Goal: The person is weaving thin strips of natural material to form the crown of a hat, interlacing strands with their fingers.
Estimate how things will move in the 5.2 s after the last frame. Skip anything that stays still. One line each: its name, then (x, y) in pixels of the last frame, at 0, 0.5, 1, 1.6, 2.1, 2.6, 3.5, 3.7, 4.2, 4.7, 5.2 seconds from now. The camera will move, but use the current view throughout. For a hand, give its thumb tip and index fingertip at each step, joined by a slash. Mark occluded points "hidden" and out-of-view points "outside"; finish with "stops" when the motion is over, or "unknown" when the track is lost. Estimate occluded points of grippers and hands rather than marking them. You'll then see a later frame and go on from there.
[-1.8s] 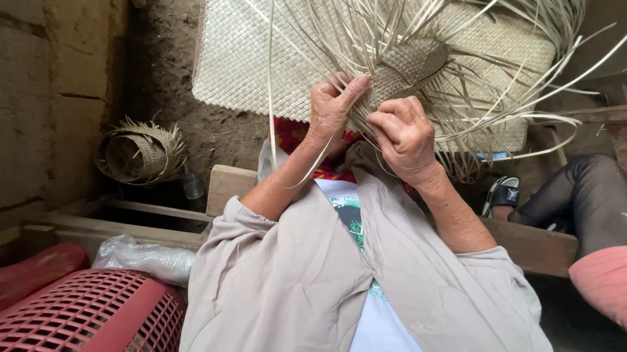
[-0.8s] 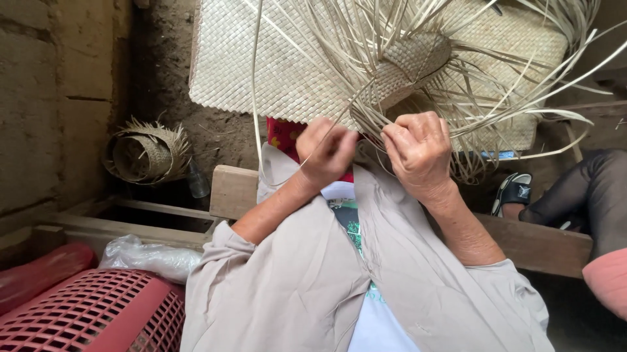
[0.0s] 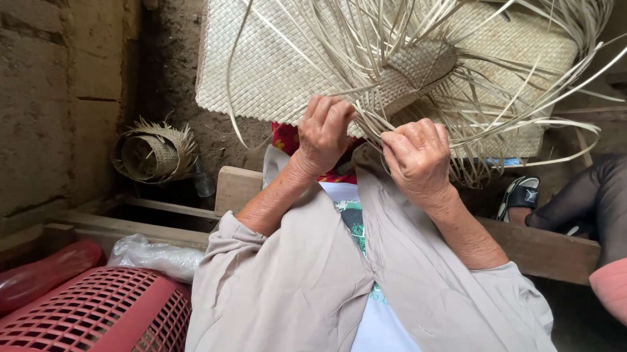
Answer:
left hand: (358, 112)/(353, 109) (329, 120)/(326, 122) (369, 146)/(371, 146) (379, 149)/(373, 149) (372, 147)/(373, 145) (371, 146)/(370, 148) (342, 118)/(325, 107) (355, 103)/(345, 103) (349, 110)/(347, 115) (356, 103)/(355, 107) (356, 103)/(354, 109)
right hand: (384, 135)/(386, 140) (388, 135)/(391, 140) (382, 146)/(380, 148) (368, 149)/(372, 136) (368, 136)/(370, 137) (381, 126)/(379, 129) (362, 123)/(391, 127) (362, 118)/(380, 131) (370, 112)/(372, 127) (353, 147)/(361, 112) (373, 146)/(391, 104)

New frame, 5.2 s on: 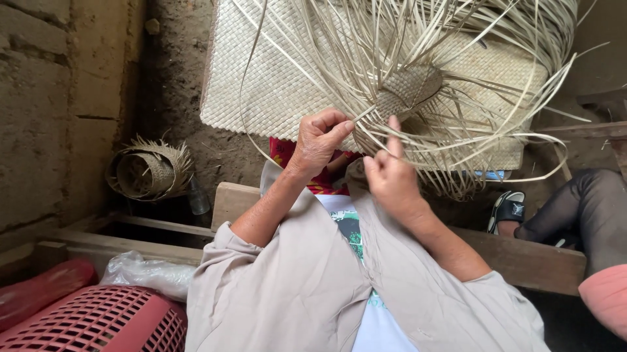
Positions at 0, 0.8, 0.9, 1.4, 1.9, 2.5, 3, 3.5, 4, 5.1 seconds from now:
left hand: (352, 120)/(350, 125) (353, 122)/(354, 123) (354, 123)/(356, 121) (348, 121)/(354, 124) (353, 117)/(353, 117) (352, 121)/(351, 116) (352, 115)/(353, 110) (351, 120)/(352, 117) (348, 119)/(352, 120) (360, 119)/(360, 123)
right hand: (368, 160)/(385, 121) (343, 118)/(345, 112) (342, 117)/(344, 113) (349, 113)/(342, 111) (355, 135)/(352, 128) (353, 115)/(352, 116) (356, 123)/(354, 124) (360, 138)/(355, 130) (343, 109)/(344, 99) (360, 133)/(359, 125)

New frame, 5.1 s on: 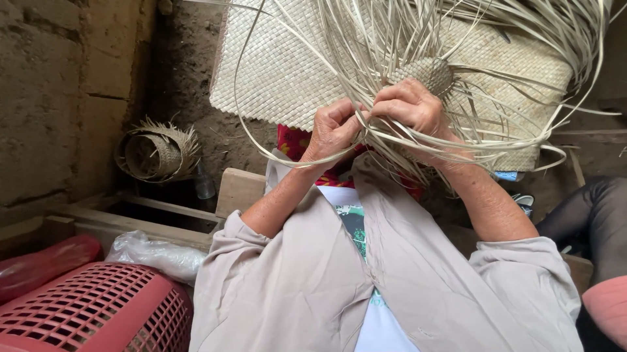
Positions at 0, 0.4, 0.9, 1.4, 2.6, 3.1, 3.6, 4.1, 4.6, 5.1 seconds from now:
right hand: (372, 124)/(371, 116) (369, 119)/(370, 110) (365, 119)/(368, 116) (379, 112)/(373, 109) (358, 97)/(356, 97) (376, 112)/(376, 112) (373, 113)/(372, 116) (354, 102)/(357, 99) (360, 99)/(357, 94) (374, 119)/(371, 116)

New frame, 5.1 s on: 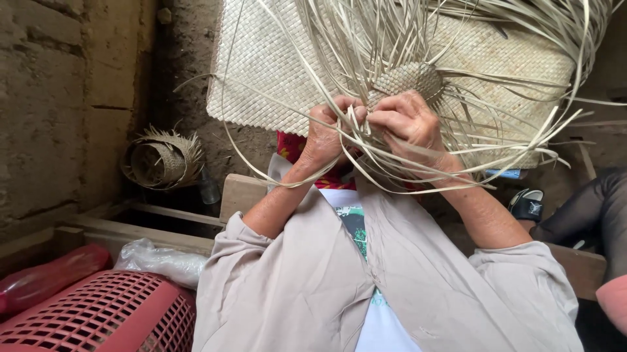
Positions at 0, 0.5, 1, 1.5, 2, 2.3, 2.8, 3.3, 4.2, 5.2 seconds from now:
left hand: (367, 109)/(368, 107) (366, 114)/(365, 113) (368, 113)/(366, 120) (371, 103)/(368, 108) (351, 95)/(359, 99) (364, 96)/(366, 102) (363, 94)/(354, 110) (372, 100)/(366, 102) (251, 26)/(256, 38) (377, 94)/(371, 92)
right hand: (369, 124)/(366, 120) (367, 91)/(365, 93) (357, 101)/(359, 98) (371, 149)/(375, 112) (324, 155)/(338, 103) (347, 95)/(350, 87) (479, 72)/(518, 112) (384, 148)/(402, 124) (391, 139)/(403, 153) (374, 145)/(389, 146)

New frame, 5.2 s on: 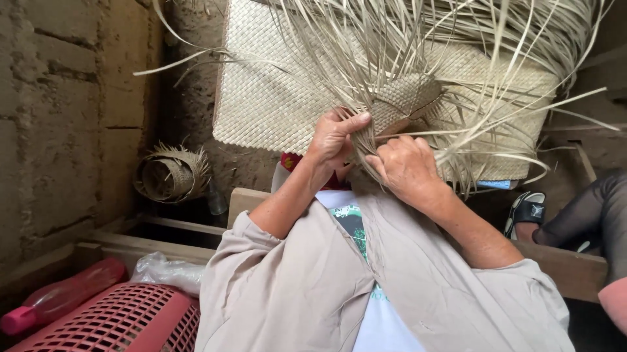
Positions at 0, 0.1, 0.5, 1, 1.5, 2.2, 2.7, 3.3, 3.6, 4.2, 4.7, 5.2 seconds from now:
left hand: (370, 113)/(365, 111) (371, 111)/(364, 108) (372, 114)/(370, 112) (372, 120)/(358, 128) (368, 119)/(369, 112) (371, 108)/(364, 112) (331, 113)/(343, 135) (349, 127)/(344, 132) (346, 138)/(344, 140) stops
right hand: (369, 160)/(384, 160) (368, 150)/(376, 143) (378, 110)/(376, 103) (402, 89)/(398, 97) (372, 127)/(366, 113) (353, 127)/(352, 124) (373, 147)/(367, 129) (348, 180)/(354, 136) (344, 187)/(350, 141) (376, 163)/(395, 121) (430, 140)/(419, 145) (363, 138)/(365, 98)

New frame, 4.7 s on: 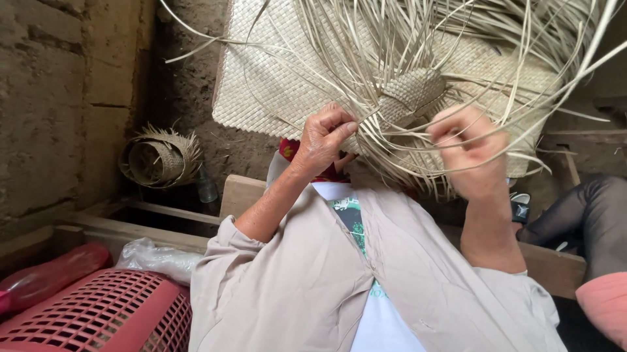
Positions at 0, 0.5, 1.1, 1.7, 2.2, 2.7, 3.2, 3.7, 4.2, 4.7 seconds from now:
left hand: (357, 123)/(354, 128) (356, 124)/(354, 131) (353, 117)/(350, 118) (352, 115)/(359, 123) (360, 120)/(367, 116) (361, 123)/(359, 123) stops
right hand: (441, 133)/(430, 137) (372, 127)/(377, 86) (350, 116)/(347, 116) (356, 131)/(355, 131) (360, 137)/(360, 133) (363, 140)/(363, 133) (356, 118)/(354, 122) (365, 125)/(360, 123) (354, 111)/(350, 111) (382, 93)/(382, 94)

